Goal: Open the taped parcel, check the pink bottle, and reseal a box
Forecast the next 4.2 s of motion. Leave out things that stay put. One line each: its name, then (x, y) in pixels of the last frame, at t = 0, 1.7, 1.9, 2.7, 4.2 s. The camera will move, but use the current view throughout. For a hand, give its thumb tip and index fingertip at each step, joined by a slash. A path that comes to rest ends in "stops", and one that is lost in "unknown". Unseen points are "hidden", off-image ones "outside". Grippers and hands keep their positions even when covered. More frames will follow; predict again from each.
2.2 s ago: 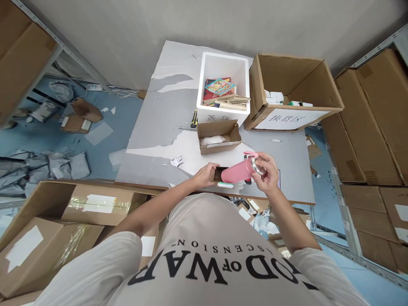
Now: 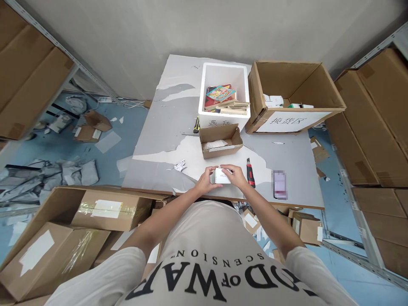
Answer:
green and white product box: (221, 176) hidden (291, 100) stops
small taped cardboard parcel: (221, 141) (221, 141) (221, 141) (221, 141) (221, 163)
left hand: (222, 188)/(215, 171) (213, 171)/(203, 156) (212, 168)/(202, 155) (209, 163)/(204, 154) (203, 178)/(200, 170)

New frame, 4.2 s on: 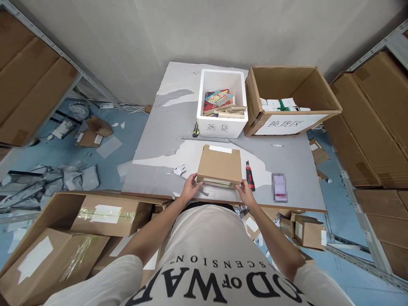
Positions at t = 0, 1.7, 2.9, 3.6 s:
red and black utility knife: (250, 177) hidden (221, 165) (249, 174)
left hand: (202, 182)/(199, 174) (207, 170)/(197, 166) (207, 169)/(197, 164) (209, 172)/(201, 166)

